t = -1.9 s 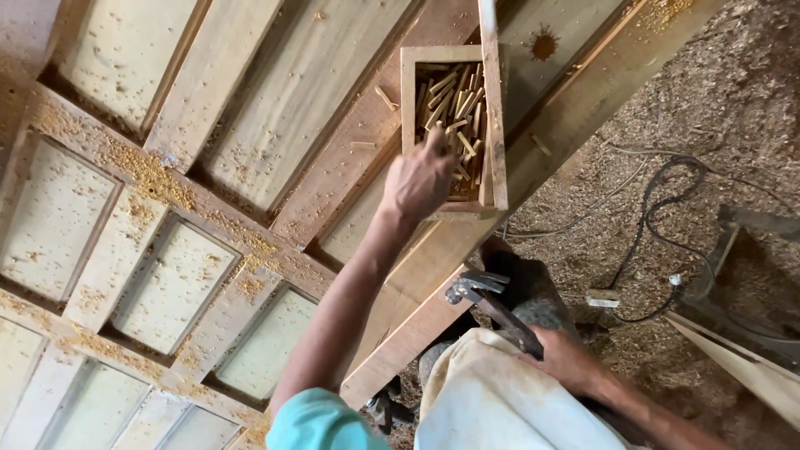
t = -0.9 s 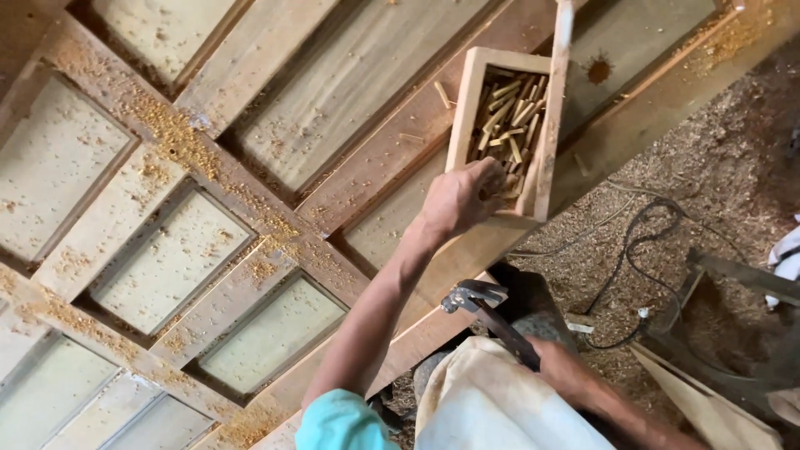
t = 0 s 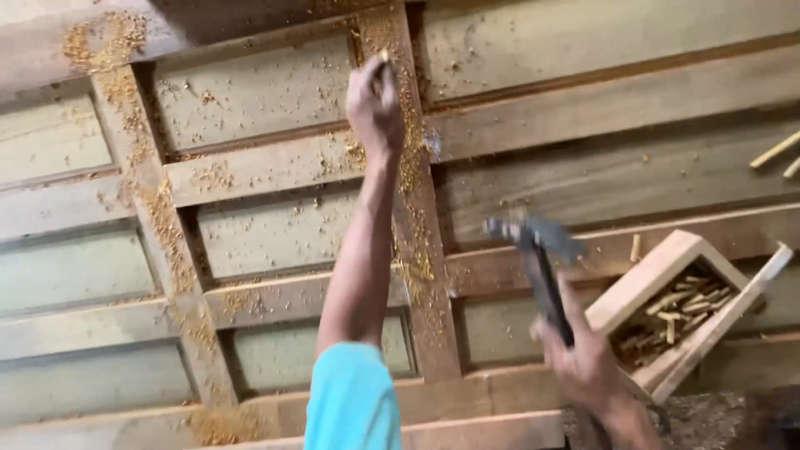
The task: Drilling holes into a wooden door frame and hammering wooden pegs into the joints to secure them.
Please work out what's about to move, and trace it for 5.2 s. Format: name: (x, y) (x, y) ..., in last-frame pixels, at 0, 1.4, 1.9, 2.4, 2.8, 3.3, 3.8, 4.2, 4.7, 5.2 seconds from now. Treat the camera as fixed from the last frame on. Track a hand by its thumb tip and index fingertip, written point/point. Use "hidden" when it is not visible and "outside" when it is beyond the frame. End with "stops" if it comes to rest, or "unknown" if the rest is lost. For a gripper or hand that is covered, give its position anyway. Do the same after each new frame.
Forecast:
claw hammer with dark handle: (550, 300) (436, 20) (428, 7) outside outside (522, 223) (519, 363) outside outside outside
small wooden peg: (384, 58) outside outside hidden hidden hidden hidden hidden hidden hidden
small wooden peg: hidden hidden hidden hidden hidden (333, 97) (451, 194) (568, 263) (702, 342) hidden
left hand: (388, 68)/(386, 57) outside (346, 9)/outside (334, 12)/outside (334, 13)/outside (338, 104)/(323, 76) (451, 206)/(448, 186) (712, 316)/(720, 309) (695, 342)/(701, 331) (704, 306)/(728, 298)
right hand: (544, 327)/(561, 276) (422, 21)/outside (412, 20)/(423, 27) outside outside (502, 236)/(503, 280) (514, 392)/(519, 391) outside outside outside

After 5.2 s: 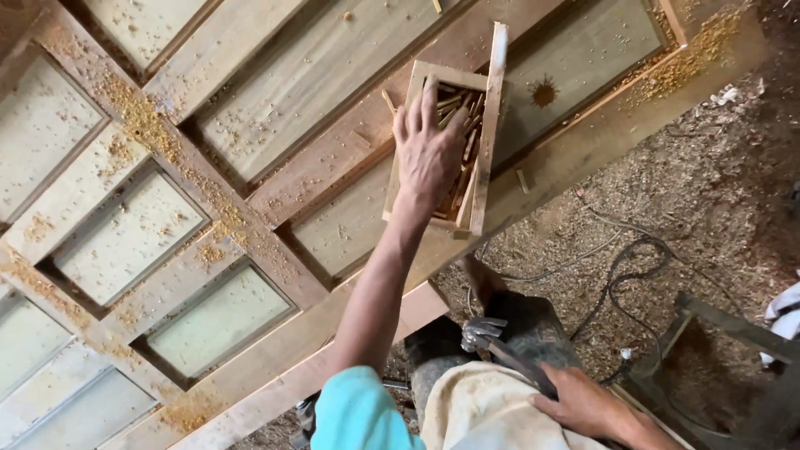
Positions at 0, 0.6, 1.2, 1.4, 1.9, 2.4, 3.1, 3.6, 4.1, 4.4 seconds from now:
claw hammer with dark handle: (522, 366) (533, 361) (504, 349) (492, 352) (524, 359) (533, 356) stops
small wooden peg: hidden (429, 166) (346, 216) (365, 187) hidden hidden hidden hidden hidden hidden
small wooden peg: hidden hidden hidden hidden hidden hidden hidden hidden (426, 170) (372, 158)
left hand: (446, 128)/(465, 108) (434, 178)/(427, 169) (350, 228)/(335, 220) (377, 207)/(361, 194) (416, 174)/(416, 150) (432, 201)/(413, 173) (400, 178)/(411, 170) (433, 200)/(419, 169) (420, 185)/(430, 165) (372, 174)/(377, 165)
right hand: (530, 399)/(534, 372) (540, 396)/(536, 369) (510, 379)/(515, 370) (491, 382)/(493, 364) (526, 392)/(527, 374) (533, 386)/(532, 369) (538, 383)/(536, 360) stops

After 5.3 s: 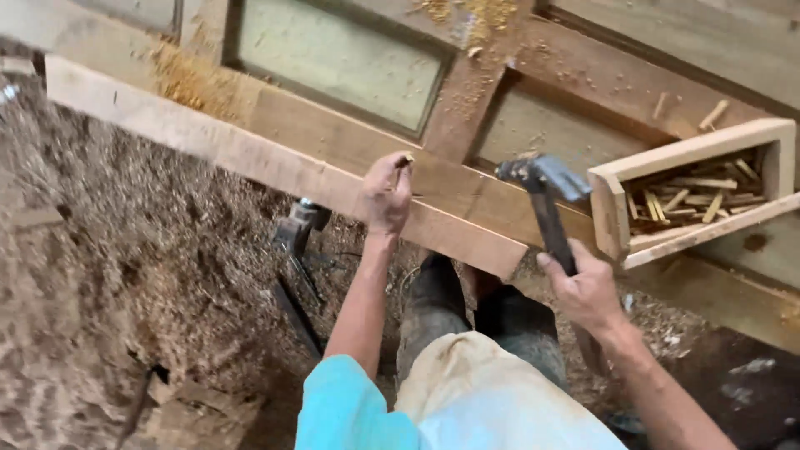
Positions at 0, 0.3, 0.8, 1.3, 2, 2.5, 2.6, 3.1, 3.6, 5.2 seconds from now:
claw hammer with dark handle: (556, 244) (530, 251) (553, 246) outside outside outside outside outside (691, 0) hidden
small wooden peg: (408, 159) (383, 171) (439, 119) outside hidden hidden hidden hidden hidden hidden
left hand: (411, 164)/(411, 159) (392, 174)/(386, 167) (442, 120)/(444, 111) outside outside outside outside outside outside (337, 366)/(332, 356)
right hand: (542, 258)/(550, 266) (523, 267)/(529, 279) (541, 259)/(539, 266) (637, 18)/outside outside outside outside outside (656, 3)/(641, 37) (502, 369)/(492, 378)

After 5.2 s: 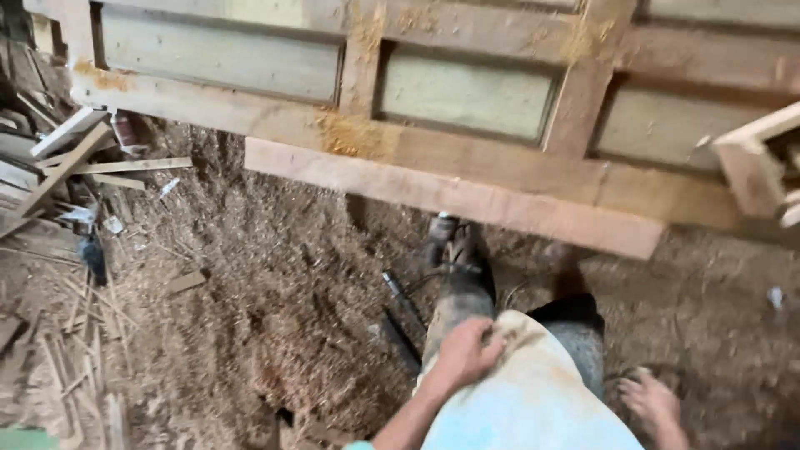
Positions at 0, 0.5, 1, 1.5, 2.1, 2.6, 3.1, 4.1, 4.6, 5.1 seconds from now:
red electric drill: hidden hidden (511, 411) (471, 366) (479, 386) (493, 419) (573, 292) (619, 216) (605, 220) (598, 202)
left hand: (504, 344)/(493, 340) (475, 347)/(474, 331) (436, 342)/(451, 310) (501, 284)/(496, 277) (491, 298)/(496, 273) outside (593, 324)/(595, 286) (608, 172)/(604, 163) (578, 172)/(582, 155) (571, 154)/(575, 140)
right hand: (642, 367)/(633, 380) (518, 424)/(517, 416) (398, 382)/(394, 382) (443, 352)/(442, 362) (541, 335)/(550, 335) (501, 407)/(507, 400) (538, 345)/(572, 324) (603, 231)/(618, 183) (615, 249)/(617, 187) (619, 222)/(608, 166)

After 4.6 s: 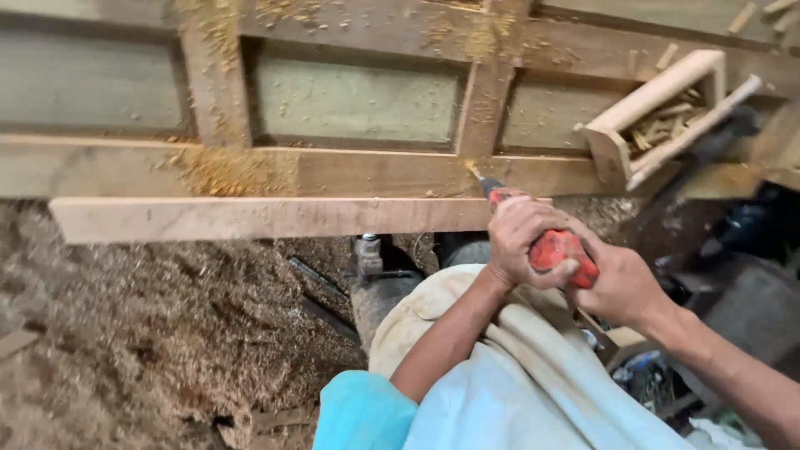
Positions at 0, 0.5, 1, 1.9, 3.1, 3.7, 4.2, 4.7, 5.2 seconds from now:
wooden box of pegs: (662, 121) (662, 121) (662, 121) (662, 121) (662, 121) (662, 121) (662, 121) (676, 136) (746, 111)
red electric drill: (550, 244) (545, 230) (542, 221) (664, 346) (596, 287) (495, 313) hidden hidden hidden
left hand: (577, 272)/(567, 234) (562, 242)/(550, 206) (554, 229)/(548, 207) outside unknown
right hand: (575, 291)/(569, 224) (578, 266)/(558, 199) (566, 253)/(547, 195) (632, 321)/(623, 318) (605, 283)/(596, 286) (515, 293)/(507, 290) (679, 267)/(682, 265) (669, 151)/(671, 158) (701, 179)/(722, 182)

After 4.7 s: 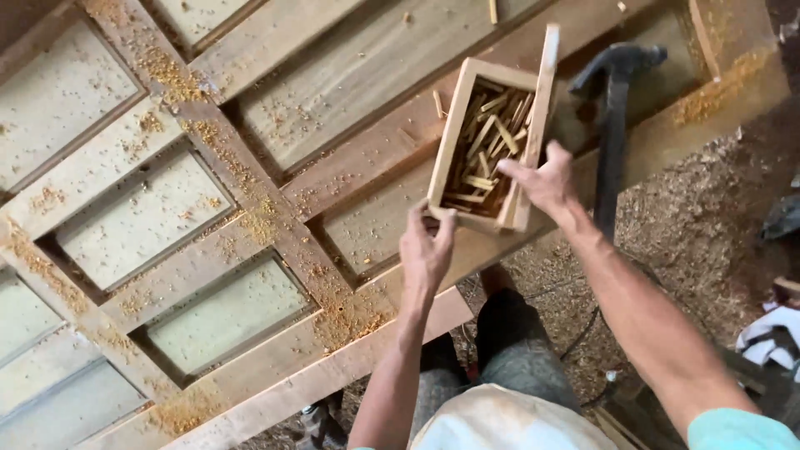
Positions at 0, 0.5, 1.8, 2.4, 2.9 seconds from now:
claw hammer with dark handle: (611, 144) (613, 136) (594, 293) (584, 293) (582, 293)
wooden box of pegs: (490, 144) (500, 92) stops
left hand: (454, 213)/(431, 200) (468, 72)/(454, 81) (490, 144)/(486, 126) (437, 54)/(437, 48) (453, 85)/(437, 75)
right hand: (504, 156)/(536, 148) (596, 139)/(631, 123) (600, 313)/(583, 281) (592, 313)/(575, 280) (592, 312)/(577, 278)

